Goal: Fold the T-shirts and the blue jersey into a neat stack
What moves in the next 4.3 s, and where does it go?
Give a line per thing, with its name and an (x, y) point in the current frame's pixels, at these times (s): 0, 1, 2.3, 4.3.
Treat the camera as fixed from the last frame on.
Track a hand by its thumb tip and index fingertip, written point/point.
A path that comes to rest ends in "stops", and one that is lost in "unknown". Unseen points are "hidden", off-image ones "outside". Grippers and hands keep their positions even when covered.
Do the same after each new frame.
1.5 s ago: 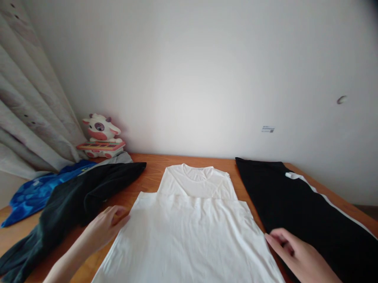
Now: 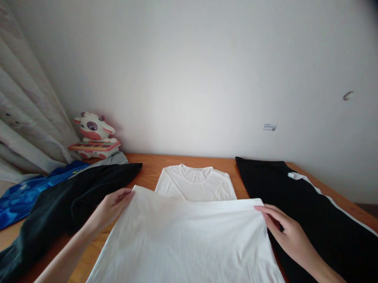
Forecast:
white T-shirt: (189, 228) (192, 216) (196, 215) (191, 231)
left hand: (136, 194)/(138, 194) (156, 172)/(157, 166) (119, 245)/(130, 251) (146, 272)/(162, 253)
right hand: (264, 216)/(256, 211) (237, 182)/(234, 178) (268, 249)/(268, 256) unknown

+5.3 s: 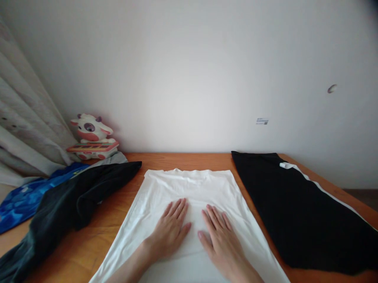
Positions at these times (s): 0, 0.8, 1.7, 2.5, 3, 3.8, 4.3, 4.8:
left hand: (187, 224)/(190, 203) (173, 190)/(172, 182) (174, 191)/(172, 182) (188, 181)/(186, 173) (177, 177)/(180, 171) (170, 173)/(164, 168) (191, 181)/(190, 176) (203, 192)/(196, 177)
right hand: (200, 232)/(201, 210) (194, 223)/(198, 207) (214, 185)/(220, 177) (213, 184)/(217, 177) (191, 183)/(195, 175) (218, 176)/(226, 170) stops

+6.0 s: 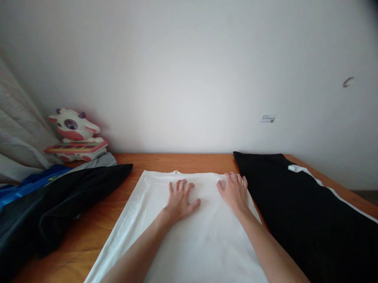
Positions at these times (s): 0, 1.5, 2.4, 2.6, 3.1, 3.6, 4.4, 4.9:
white T-shirt: (190, 226) (190, 226) (190, 226) (190, 226) (189, 224) (187, 223) (193, 224) (266, 202)
left hand: (198, 200)/(193, 187) (197, 195)/(191, 185) (162, 190)/(158, 179) (154, 184)/(149, 180) (154, 180)/(150, 179) (153, 180)/(153, 182) unknown
right hand: (222, 181)/(226, 176) (207, 192)/(211, 186) (210, 190)/(216, 180) (220, 187)/(226, 179) (224, 185)/(227, 181) (226, 189)/(227, 188) (233, 203)/(234, 205) (347, 193)/(346, 193)

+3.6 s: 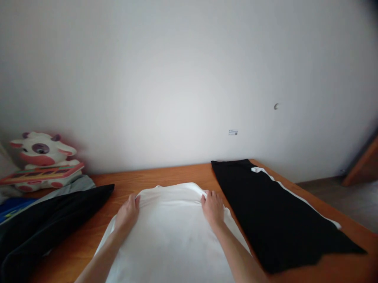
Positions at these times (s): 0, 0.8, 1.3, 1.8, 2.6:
white T-shirt: (172, 234) (182, 236) (244, 195) (272, 197) (235, 204)
right hand: (205, 196)/(206, 195) (210, 206)/(212, 208) (275, 183)/(276, 183) (285, 213)/(285, 205) (295, 239)/(288, 241)

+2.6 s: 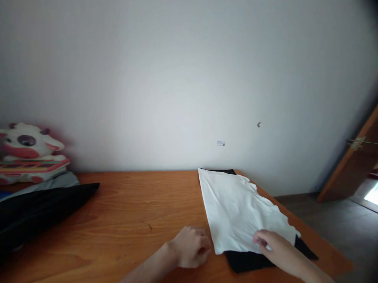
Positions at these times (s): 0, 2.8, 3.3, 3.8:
charcoal black T-shirt: (35, 211) (87, 245) (138, 212) (141, 217)
left hand: (205, 252)/(205, 255) (161, 231)/(165, 215) (122, 227)/(125, 216) (136, 206)/(140, 210)
right hand: (261, 243)/(255, 245) (162, 221)/(160, 217) (187, 199)/(189, 190) (155, 230)/(161, 197)

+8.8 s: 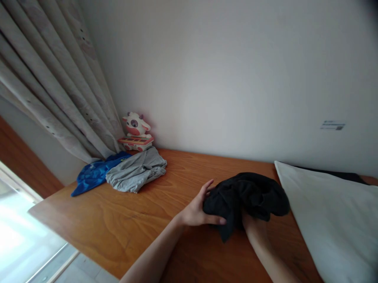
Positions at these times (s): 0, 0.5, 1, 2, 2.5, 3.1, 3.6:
charcoal black T-shirt: (245, 198) (229, 198) (222, 205) (226, 218) (231, 238) (225, 223) (224, 228)
left hand: (223, 224)/(214, 180) (196, 181)/(202, 182) (178, 177)/(181, 175) (208, 197)/(207, 187) (213, 194)/(208, 185) (184, 174)/(187, 179) (197, 193)/(194, 194)
right hand: (236, 198)/(238, 190) (246, 191)/(244, 187) (255, 189)/(256, 184) (238, 192)/(240, 188) (233, 210)/(231, 202) (258, 190)/(268, 189) (254, 190)/(262, 193)

